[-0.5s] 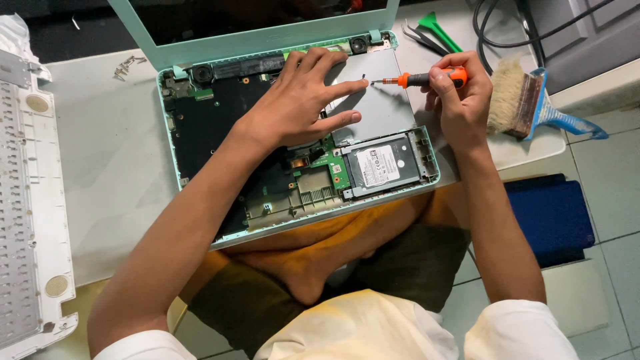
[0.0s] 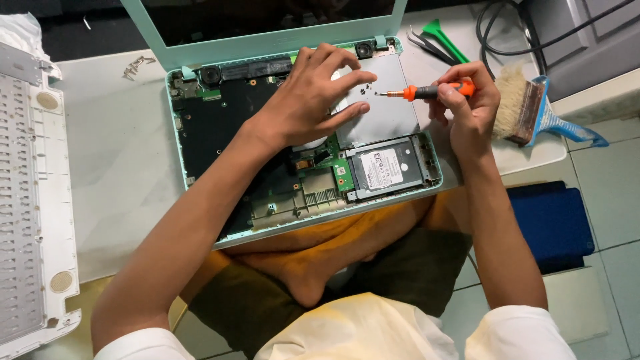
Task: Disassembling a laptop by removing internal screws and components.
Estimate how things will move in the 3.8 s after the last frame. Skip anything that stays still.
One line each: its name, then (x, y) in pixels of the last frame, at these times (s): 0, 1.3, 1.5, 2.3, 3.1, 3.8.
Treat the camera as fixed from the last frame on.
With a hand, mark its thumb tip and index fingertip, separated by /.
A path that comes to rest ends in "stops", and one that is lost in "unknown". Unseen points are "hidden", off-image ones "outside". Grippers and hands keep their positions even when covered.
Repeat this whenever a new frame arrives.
orange and black screwdriver: (430, 92) (413, 102) (412, 102) (409, 156) (372, 163) (354, 162)
tiny black screw: (376, 94) (357, 106) (357, 107) hidden hidden hidden
left hand: (364, 109)/(369, 81) (357, 110)/(351, 104) (356, 111)/(349, 106) (342, 88)/(328, 84) (343, 81)/(325, 84) (339, 76)/(319, 82)
right hand: (442, 87)/(445, 84) (422, 101)/(427, 92) (420, 101)/(426, 93) (404, 147)/(412, 137) (364, 160)/(371, 160) (356, 173)/(360, 158)

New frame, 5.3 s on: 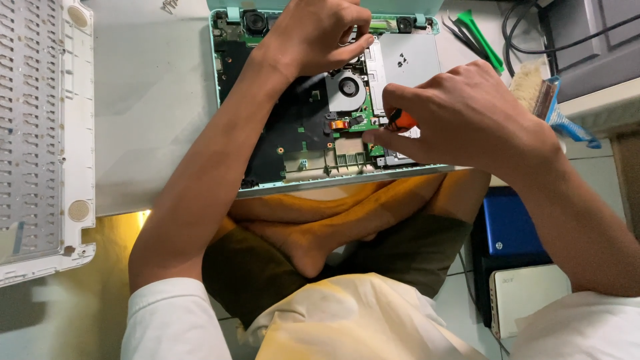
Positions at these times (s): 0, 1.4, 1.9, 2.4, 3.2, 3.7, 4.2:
orange and black screwdriver: (398, 122) (395, 119) (484, 15) (455, 45) (450, 45) (451, 45) (447, 52)
tiny black screw: hidden hidden hidden hidden (408, 57) (407, 57) (403, 70)
left hand: (370, 36)/(351, 40) (369, 44)/(354, 44) (366, 43)/(348, 45) (362, 51)/(343, 54) (359, 50)/(343, 53) (358, 50)/(344, 52) (375, 72)/(370, 68)
right hand: (368, 139)/(403, 117) (374, 133)/(392, 107) outside (463, 21)/(466, 35) (456, 20)/(462, 35) (458, 20)/(463, 33) (459, 31)/(458, 40)

